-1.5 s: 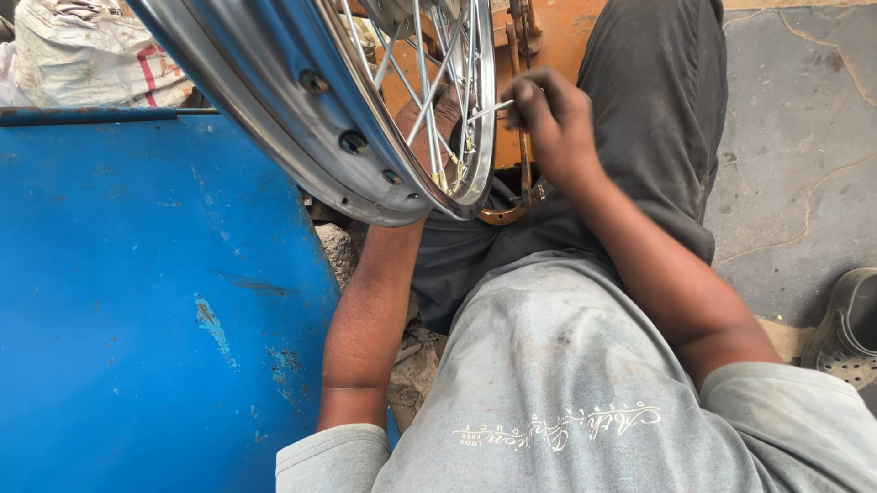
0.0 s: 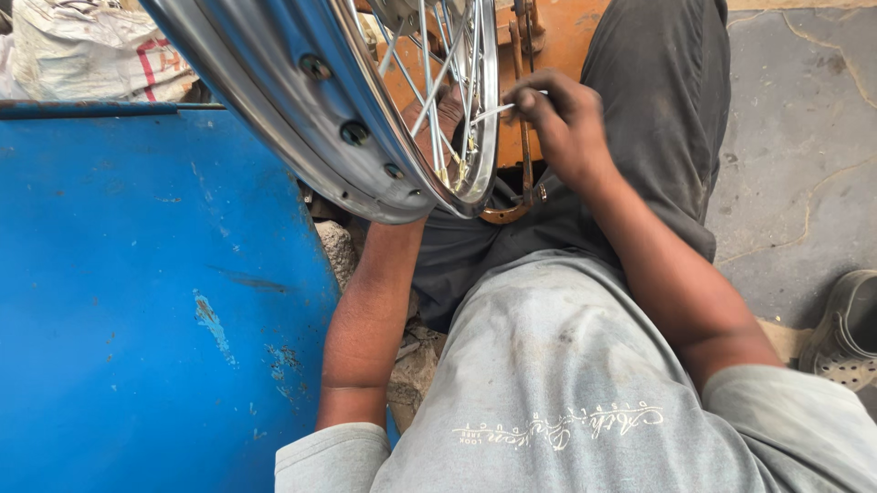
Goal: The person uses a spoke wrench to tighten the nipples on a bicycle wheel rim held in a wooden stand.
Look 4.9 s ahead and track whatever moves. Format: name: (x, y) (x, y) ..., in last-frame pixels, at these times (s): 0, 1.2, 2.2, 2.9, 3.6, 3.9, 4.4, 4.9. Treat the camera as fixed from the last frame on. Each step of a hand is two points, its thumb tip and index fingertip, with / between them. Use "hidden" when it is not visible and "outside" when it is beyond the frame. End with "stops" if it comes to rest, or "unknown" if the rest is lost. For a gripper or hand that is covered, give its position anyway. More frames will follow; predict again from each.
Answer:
chrome spoked wheel: (362, 96) (361, 96) (371, 94) (375, 93) (378, 92) (381, 93) (382, 93) (372, 97)
small metal spoke wrench: (504, 107) (490, 126) hidden (503, 104) (520, 86) (513, 92) (502, 102) (490, 113)
right hand: (509, 98)/(504, 99) (495, 128)/(495, 124) (503, 120)/(496, 119) (513, 92)/(507, 95) (530, 74)/(523, 79) (498, 115)/(495, 121) (496, 129)/(490, 127) (504, 114)/(502, 114)

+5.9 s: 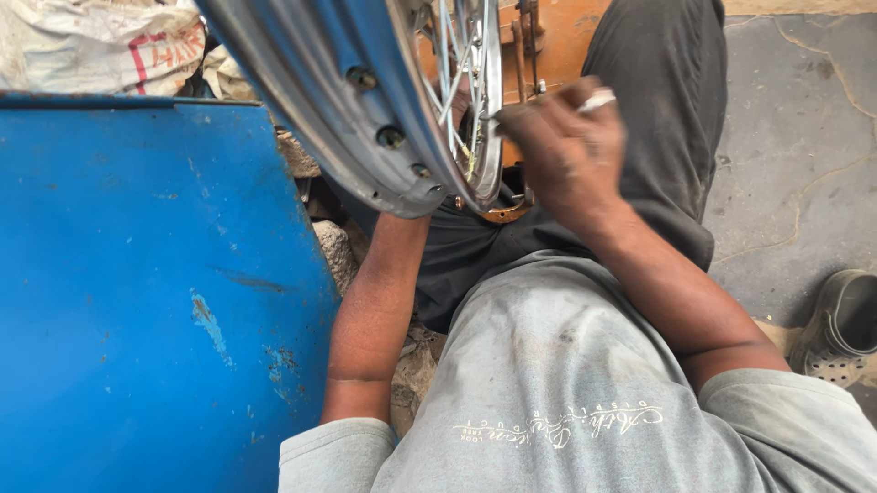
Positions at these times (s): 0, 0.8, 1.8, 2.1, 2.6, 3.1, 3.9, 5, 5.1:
small metal spoke wrench: (499, 116) hidden (516, 100) (492, 110) (515, 93) (525, 82) hidden (500, 112) (513, 105)
left hand: (457, 95)/(462, 92) (457, 95)/(460, 89) (458, 95)/(460, 86) (459, 94)/(464, 80) (449, 88)/(448, 79) (458, 97)/(457, 83) (454, 94)/(474, 90) stops
right hand: (502, 120)/(500, 116) (501, 131)/(494, 127) (527, 90)/(521, 92) (497, 116)/(505, 111) (532, 85)/(531, 83) (543, 76)/(538, 82) (502, 124)/(499, 119) (515, 114)/(510, 109) (525, 91)/(516, 91)

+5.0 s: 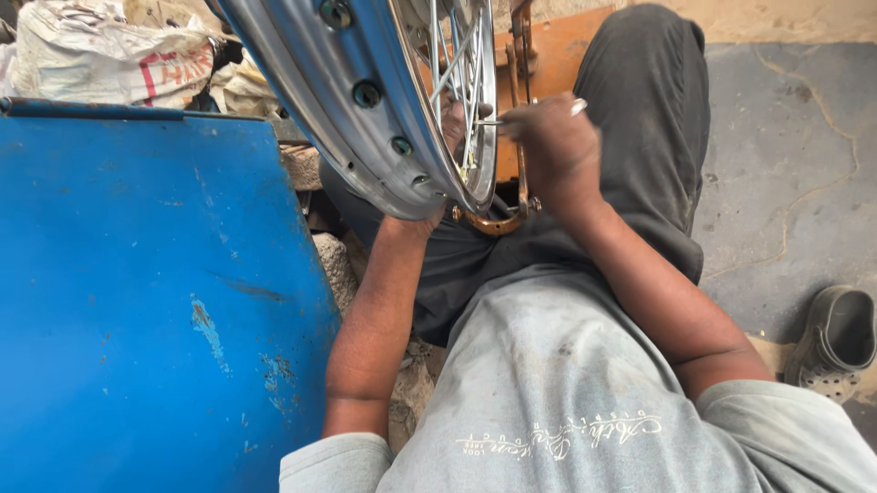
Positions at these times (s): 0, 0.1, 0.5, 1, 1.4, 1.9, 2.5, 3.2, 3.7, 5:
small metal spoke wrench: (496, 123) (508, 117) (487, 132) (504, 128) (483, 137) (503, 127) (504, 128) (503, 123) (483, 151) (492, 125)
left hand: (460, 106)/(472, 98) (460, 108)/(470, 100) (458, 110)/(464, 94) (455, 115)/(459, 104) (450, 121)/(456, 107) (438, 138)/(444, 109) (450, 140)/(451, 109) (453, 128)/(453, 109) (449, 136)/(442, 125) (452, 133)/(448, 133)
right hand: (511, 125)/(505, 120) (520, 104)/(511, 104) (495, 141)/(498, 133) (515, 120)/(511, 121) (490, 144)/(498, 137) (511, 118)/(508, 120) (514, 118)/(506, 118) (519, 111)/(511, 111) (500, 156)/(489, 147) (509, 112)/(501, 110)

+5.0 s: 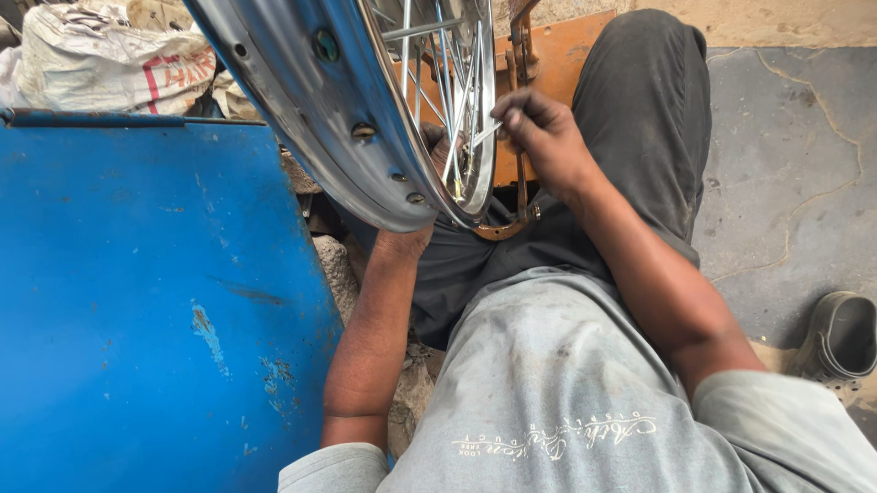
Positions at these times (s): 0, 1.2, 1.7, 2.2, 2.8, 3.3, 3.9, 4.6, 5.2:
small metal spoke wrench: (491, 130) (510, 119) (498, 134) (498, 135) (489, 154) (527, 102) (503, 121) (494, 131) (523, 111)
left hand: (449, 139)/(445, 139) (445, 146)/(442, 131) (457, 130)/(461, 118) (454, 138)/(460, 113) (463, 132)/(465, 118) (431, 124)/(456, 113) (456, 117)/(472, 123) (452, 115)/(471, 121) (448, 118)/(456, 117)
right hand: (508, 117)/(499, 116) (528, 102)/(516, 105) (518, 134)/(510, 132) (515, 144)/(519, 141) (500, 164)/(501, 160) (541, 101)/(537, 102) (512, 109)/(505, 111) (494, 141)/(504, 136) (538, 106)/(530, 107)

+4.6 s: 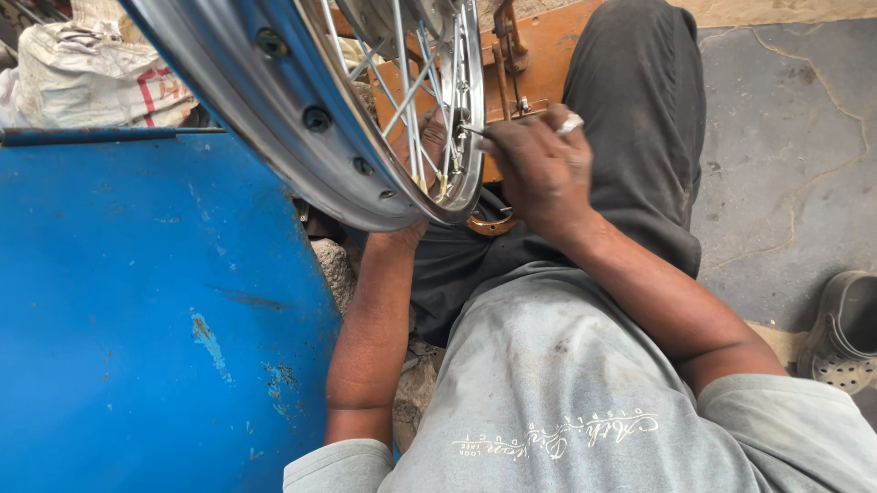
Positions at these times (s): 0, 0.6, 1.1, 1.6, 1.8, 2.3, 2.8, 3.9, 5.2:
chrome spoked wheel: (348, 99) (354, 103) (358, 109) (359, 111) (368, 115) (365, 113) (361, 115) (372, 114) (361, 119)
small metal spoke wrench: (477, 131) (507, 110) (493, 118) (478, 129) (470, 134) (498, 92) (475, 143) (497, 108) hidden
left hand: (435, 117)/(455, 122) (432, 120)/(441, 118) (439, 124)/(460, 123) (436, 122)/(454, 116) (439, 124)/(451, 115) (437, 127)/(442, 119) (432, 129)/(445, 119) (438, 148)/(437, 125) (433, 127)/(440, 116)
right hand: (477, 142)/(487, 136) (521, 104)/(513, 106) (514, 100)/(507, 102) (484, 157)/(470, 139) (488, 147)/(476, 135) (510, 105)/(509, 107) (485, 147)/(482, 146) (515, 96)/(511, 104) (478, 156)/(466, 150)

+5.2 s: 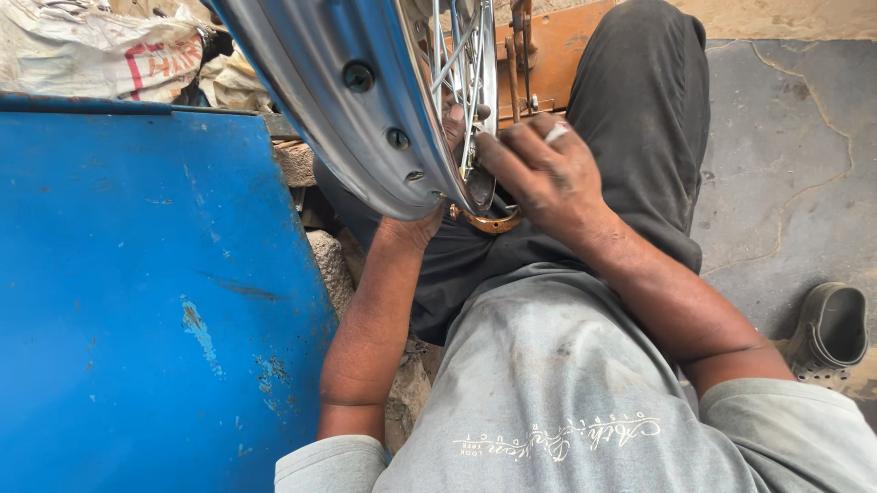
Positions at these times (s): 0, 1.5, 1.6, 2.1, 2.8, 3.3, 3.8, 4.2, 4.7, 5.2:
chrome spoked wheel: (384, 93) (387, 90) (386, 89) (392, 88) (379, 86) (358, 79) (358, 85) (368, 83) (363, 84) (355, 95)
small metal spoke wrench: hidden (511, 113) (508, 106) (518, 113) (509, 107) (497, 132) (519, 107) (501, 120) (487, 142) (489, 136)
left hand: (459, 107)/(465, 97) (462, 112)/(461, 98) (462, 107)/(463, 96) (467, 108)/(473, 104) (458, 103)/(478, 114) (458, 111)/(457, 116) (454, 120)/(454, 117) (462, 123)/(462, 123) (459, 122)/(457, 124) (454, 122)/(454, 126)
right hand: (501, 142)/(490, 134) (523, 99)/(519, 98) (534, 91)/(524, 96) (526, 105)/(522, 107) (533, 91)/(524, 95) (509, 135)/(507, 135) (536, 93)/(531, 96) (517, 105)/(510, 102) (518, 146)/(512, 147) (524, 134)/(517, 138)

